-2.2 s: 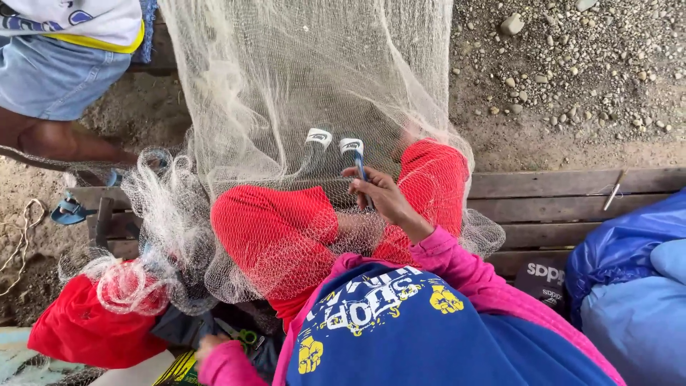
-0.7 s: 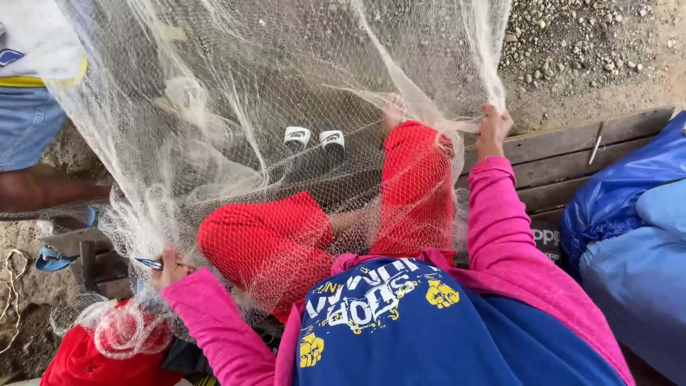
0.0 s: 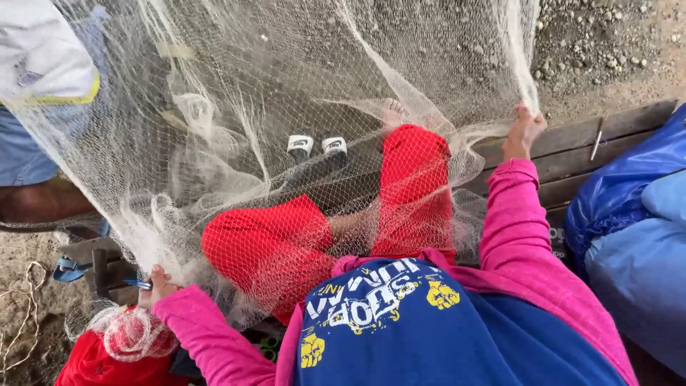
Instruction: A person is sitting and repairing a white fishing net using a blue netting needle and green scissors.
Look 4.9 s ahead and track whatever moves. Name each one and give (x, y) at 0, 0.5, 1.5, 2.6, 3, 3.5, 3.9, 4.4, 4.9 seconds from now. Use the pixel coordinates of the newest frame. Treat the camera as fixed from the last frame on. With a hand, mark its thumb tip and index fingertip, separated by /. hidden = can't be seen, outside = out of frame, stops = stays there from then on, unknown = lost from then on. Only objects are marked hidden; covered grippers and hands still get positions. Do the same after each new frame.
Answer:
white fishing net: (295, 139) (298, 140) (293, 123) (319, 90) (332, 102) (334, 120) (344, 123) (291, 152) (313, 157)
blue netting needle: (144, 285) (126, 296) (110, 302) (171, 269) (191, 259) (211, 217) (324, 199) (398, 218) (403, 229)
left hand: (156, 268)/(156, 274) (142, 279)/(131, 293) (129, 287)/(117, 304) unknown
right hand: (521, 110)/(518, 114) (540, 112)/(547, 110) (569, 118)/(588, 112) (570, 112)/(574, 108) (564, 117)/(575, 107) (568, 113)/(577, 106) (560, 113)/(575, 110) (472, 135)/(498, 121) (474, 144)/(476, 148)

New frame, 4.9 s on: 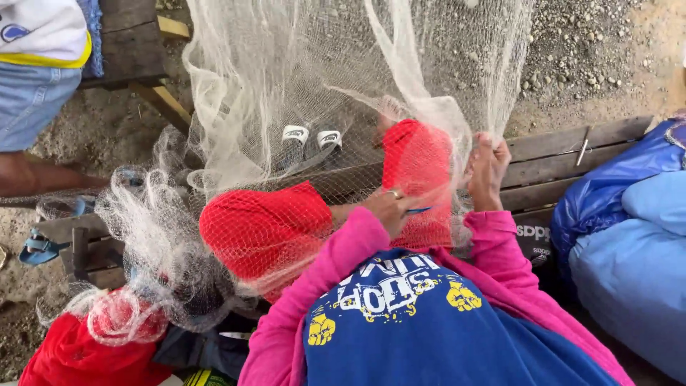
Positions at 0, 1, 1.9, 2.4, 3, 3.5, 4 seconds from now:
white fishing net: (327, 134) (351, 99) (281, 116) (272, 120) (300, 135) (347, 155) (300, 145)
blue netting needle: (414, 211) (207, 120) (54, 251) (11, 279) (188, 245) (172, 298) (109, 329)
left hand: (411, 214)/(419, 205) (253, 127)/(236, 124) (57, 216)/(26, 268) (26, 237)/(1, 280) (221, 234)/(200, 244) (201, 287)/(182, 284) (135, 307)/(138, 325)
right hand: (485, 133)/(485, 138) (524, 120)/(519, 126) (501, 107)/(504, 99) (487, 104)/(484, 109) (449, 169)/(449, 173) (639, 165)/(636, 174) (498, 171)/(501, 183)

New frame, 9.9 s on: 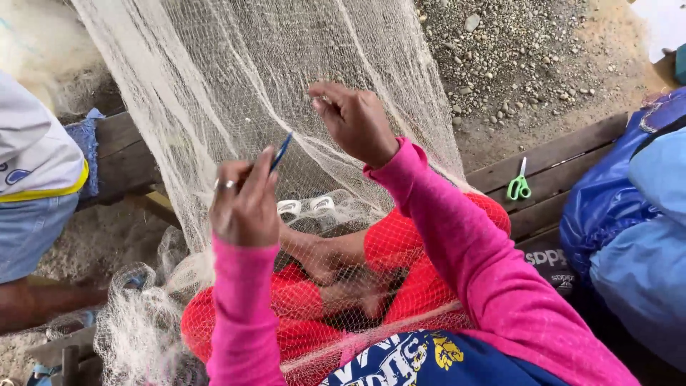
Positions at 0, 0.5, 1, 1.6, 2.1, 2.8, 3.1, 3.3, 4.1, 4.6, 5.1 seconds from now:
white fishing net: (295, 161) (286, 144) (286, 149) (281, 154) (277, 150) (280, 158) stops
blue netting needle: (274, 161) (316, 98) (340, 89) (416, 133) (363, 137) (369, 136) (356, 156) (351, 163) (374, 132) (373, 137) (356, 184)
left hand: (271, 173)/(270, 151) (299, 112)/(299, 101) (318, 104)/(330, 87) (440, 140)/(443, 136) (363, 145)/(355, 127) (321, 171)/(325, 153) (327, 162)/(333, 157) (345, 165)/(343, 156) (336, 176)/(341, 171) (354, 180)/(358, 176) (290, 191)/(303, 201)
right hand: (320, 100)/(308, 94) (345, 92)/(335, 87) (335, 103)/(328, 99) (336, 104)/(328, 99) (363, 140)/(345, 125) (381, 109)/(366, 111) (357, 132)/(346, 137) (351, 141)/(336, 144) (401, 107)/(386, 100) (399, 112)/(385, 106) (340, 179)/(322, 180)

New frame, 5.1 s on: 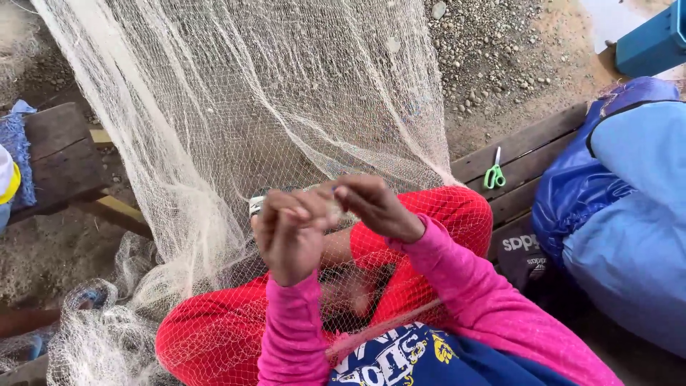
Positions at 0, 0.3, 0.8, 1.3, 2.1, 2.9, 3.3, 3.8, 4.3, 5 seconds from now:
white fishing net: (268, 166) (268, 166) (268, 166) (268, 166) (267, 165) (264, 160) (277, 144) (277, 153) (261, 162) (267, 167)
blue netting needle: (355, 192) (345, 223) (313, 221) (199, 187) (157, 197) (156, 201) (151, 203) (150, 203) (154, 203) (160, 197)
left hand: (288, 207)/(303, 217) (245, 205)/(258, 216) (315, 218)/(315, 200) (222, 166)/(191, 156) (169, 188)/(164, 190) (168, 189)/(163, 191) (161, 195)/(156, 193) (158, 195)/(155, 195) (163, 194)/(161, 194) (169, 191)/(166, 191)
right hand: (338, 187)/(318, 189) (336, 228)/(326, 224) (315, 228)/(306, 224) (330, 150)/(318, 142) (341, 113)/(329, 103) (377, 77)/(383, 48) (378, 83)/(399, 36) (393, 72)/(418, 32) (373, 98)/(376, 72) (317, 102)/(307, 100)

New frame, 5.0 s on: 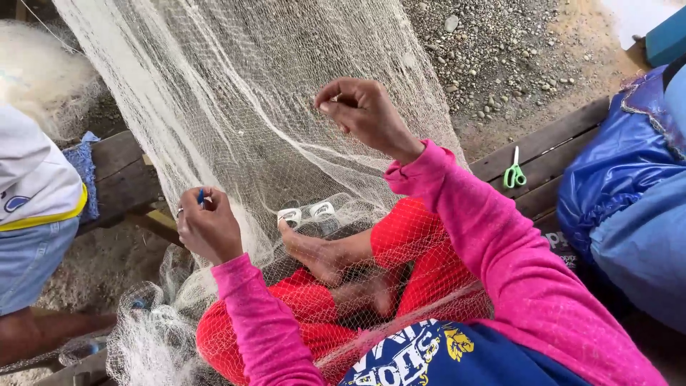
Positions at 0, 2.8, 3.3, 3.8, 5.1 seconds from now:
white fishing net: (289, 166) (294, 200) (298, 199) (298, 203) (307, 190)
right hand: (329, 105)/(320, 104) (328, 131)/(321, 128) (328, 134)/(320, 131) (331, 131)/(325, 128) (341, 129)/(333, 125)

